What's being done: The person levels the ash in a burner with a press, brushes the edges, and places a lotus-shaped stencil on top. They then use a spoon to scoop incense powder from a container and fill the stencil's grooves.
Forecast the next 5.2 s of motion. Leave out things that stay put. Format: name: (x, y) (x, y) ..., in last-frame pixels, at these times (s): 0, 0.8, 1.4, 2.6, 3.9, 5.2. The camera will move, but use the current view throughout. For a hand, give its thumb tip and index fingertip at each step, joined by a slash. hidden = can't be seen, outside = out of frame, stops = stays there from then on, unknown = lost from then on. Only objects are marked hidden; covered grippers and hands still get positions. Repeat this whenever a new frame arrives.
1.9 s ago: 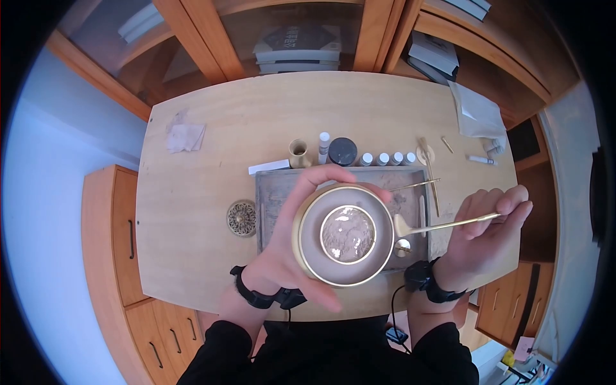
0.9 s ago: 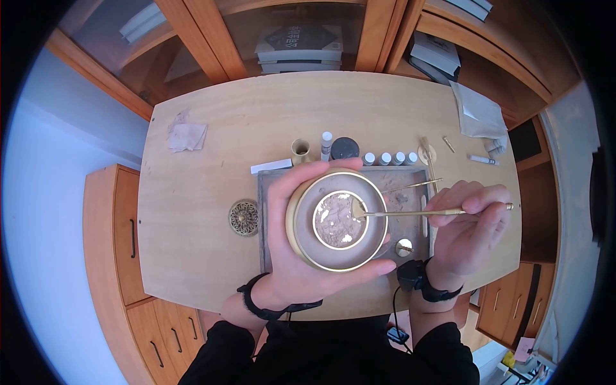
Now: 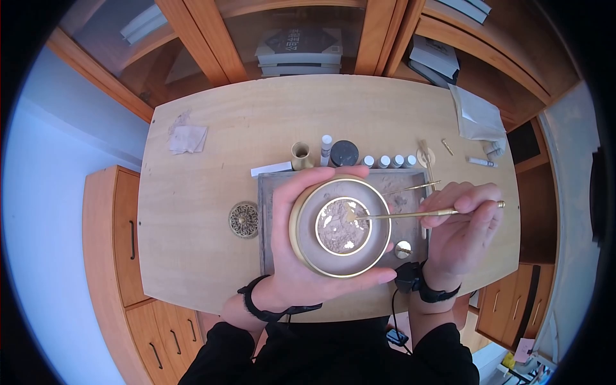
round brass incense burner with stencil: (341, 226) (341, 224) (358, 258) (367, 267) (366, 270) (363, 262)
long brass incense spatula: (425, 214) (442, 215) (452, 233) (435, 261) (436, 267) (439, 260)
left hand: (387, 276)/(331, 167) (365, 297)/(343, 158) (350, 310)/(370, 198) (335, 201)/(400, 246) (351, 203)/(396, 249) (327, 196)/(395, 243)
right hand: (497, 206)/(462, 207) (517, 216)/(483, 209) (527, 220)/(490, 222) (497, 261)/(453, 251) (490, 280)/(448, 261) (492, 273)/(453, 253)

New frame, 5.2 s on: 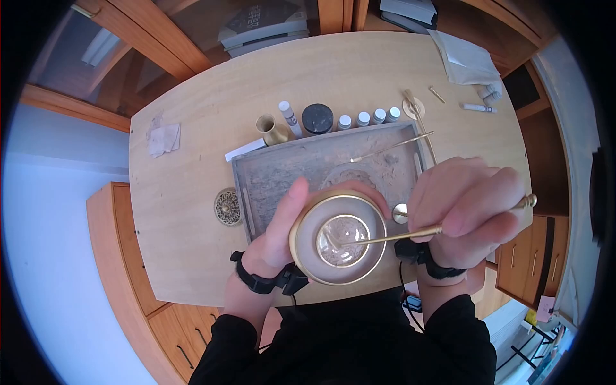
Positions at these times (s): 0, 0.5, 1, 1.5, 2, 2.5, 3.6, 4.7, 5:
round brass incense burner with stencil: (339, 238) (334, 235) (339, 205) (346, 209) (346, 209) (307, 178) (299, 202) stops
long brass incense spatula: (429, 231) (426, 227) (438, 208) (436, 210) (439, 208) (432, 159) (421, 163) (412, 164) (402, 162)
left hand: (278, 166)/(380, 210) (267, 169)/(375, 202) (255, 193)/(356, 152) (281, 226)/(352, 148) (279, 222)/(350, 148) (253, 230)/(293, 108) (326, 286)/(282, 123) (325, 292)/(291, 121) (321, 291)/(290, 122)
right hand: (508, 249)/(451, 219) (517, 227)/(458, 211) (534, 211)/(472, 187) (521, 207)/(463, 192) (521, 203)/(465, 192) (524, 144)/(476, 147) (511, 132)/(465, 145) (497, 123)/(452, 141) (476, 112)/(434, 137)

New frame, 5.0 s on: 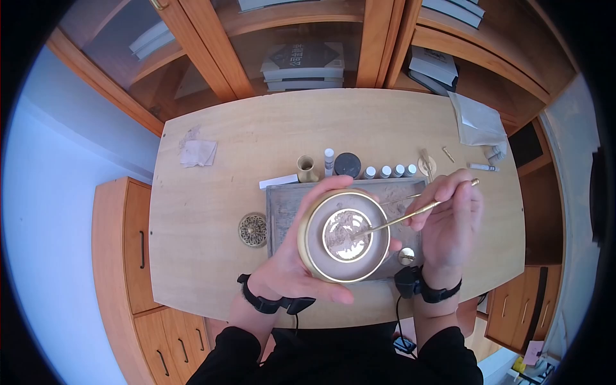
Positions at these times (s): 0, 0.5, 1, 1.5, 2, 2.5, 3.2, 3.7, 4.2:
round brass incense burner with stencil: (345, 236) (344, 236) (344, 234) (345, 234) (346, 234) (314, 222) (338, 242) stops
long brass incense spatula: (416, 213) (409, 213) (402, 214) (400, 211) (415, 207) (406, 219) (425, 233) (418, 235) (413, 234)
left hand: (351, 298)/(342, 173) (350, 298)/(341, 173) (351, 297)/(341, 172) (352, 296)/(343, 172) (352, 294)/(347, 171) (310, 289)/(313, 159) (351, 309)/(337, 190) (355, 309)/(344, 194) (353, 311)/(343, 184)
right hand: (471, 181)/(440, 197) (462, 178)/(434, 195) (454, 177)/(427, 195) (451, 172)/(423, 192) (473, 168)/(447, 183) (421, 192)/(417, 207) (493, 206)/(458, 217) (480, 208)/(447, 220) (480, 220)/(443, 222)

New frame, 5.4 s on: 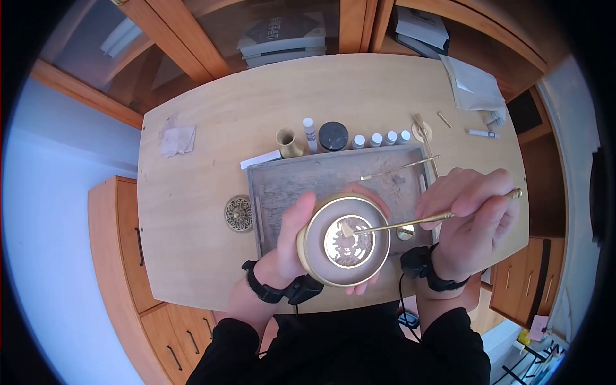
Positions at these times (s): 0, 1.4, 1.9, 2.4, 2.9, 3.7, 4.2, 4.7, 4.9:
round brass incense burner with stencil: (345, 240) hidden (333, 220) (333, 219) (332, 219) (332, 218) (342, 228) (339, 241) (343, 247)
long brass incense spatula: (431, 218) (417, 219) (415, 218) (419, 209) (425, 202) (424, 211) (422, 216) (440, 238) (433, 232)
right hand: (504, 212)/(459, 205) (492, 203)/(448, 205) (484, 203)/(443, 204) (490, 190)/(447, 199) (495, 182)/(454, 192) (495, 189)/(451, 198) (487, 197)/(445, 203) (521, 247)/(470, 226) (510, 225)/(457, 218)

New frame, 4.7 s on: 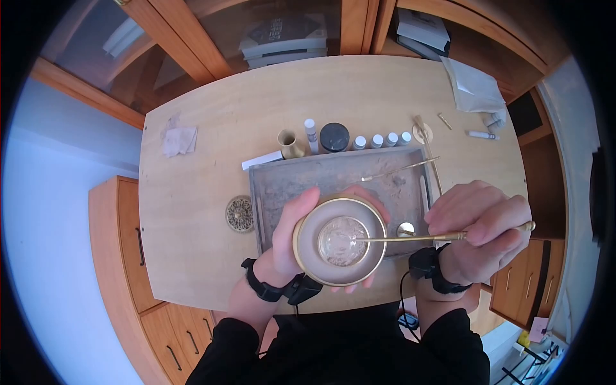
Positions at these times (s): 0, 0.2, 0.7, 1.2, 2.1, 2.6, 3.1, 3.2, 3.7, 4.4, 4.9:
round brass incense burner with stencil: (340, 241) (344, 247) (354, 263) (354, 256) (351, 248) (355, 242) (354, 240) (353, 239) (351, 234) (348, 229) (346, 226)
long brass incense spatula: (439, 238) (432, 232) (423, 250) (428, 245) (427, 239) (434, 231) (438, 226) (438, 227) (435, 234) (438, 223) (442, 218)
left hand: (308, 174)/(380, 219) (318, 179)/(382, 235) (348, 198)/(392, 246) (340, 192)/(396, 239) (330, 181)/(386, 228) (336, 189)/(394, 220) (328, 188)/(390, 210) (327, 188)/(390, 210) (313, 187)/(387, 197) (301, 180)/(379, 183) (298, 178)/(375, 181)
right hand: (518, 247)/(468, 227) (507, 226)/(456, 219) (491, 255)/(445, 236) (496, 250)/(451, 232) (492, 249)/(451, 226) (498, 237)/(461, 216) (508, 224)/(469, 217) (507, 232)/(468, 218) (510, 237)/(468, 227) (517, 222)/(471, 215) (522, 230)/(474, 213)

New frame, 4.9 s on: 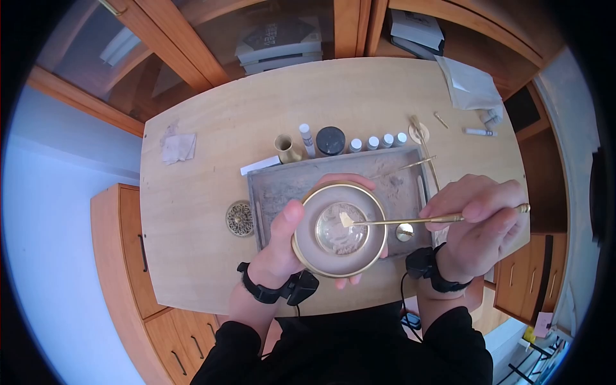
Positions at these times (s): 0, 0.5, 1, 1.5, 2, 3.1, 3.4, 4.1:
round brass incense burner with stencil: (340, 229) (339, 201) (330, 200) (304, 171) (281, 149) (333, 201) (336, 207) hidden
long brass incense spatula: (433, 219) (440, 203) (457, 176) (426, 177) (449, 187) (437, 184) (439, 192) (418, 184)
left hand: (290, 185)/(369, 184) (269, 208)/(343, 149) (340, 286)/(315, 130) (352, 235)/(299, 123) (218, 147)/(274, 111) (312, 262)/(331, 140) (355, 277)/(341, 150) unknown
right hand: (514, 229)/(467, 213) (525, 219)/(471, 199) (530, 170)/(491, 168) (496, 141)/(462, 152) (525, 166)/(485, 171) (516, 156)/(480, 162) (513, 156)/(481, 168) (479, 143)/(447, 165)

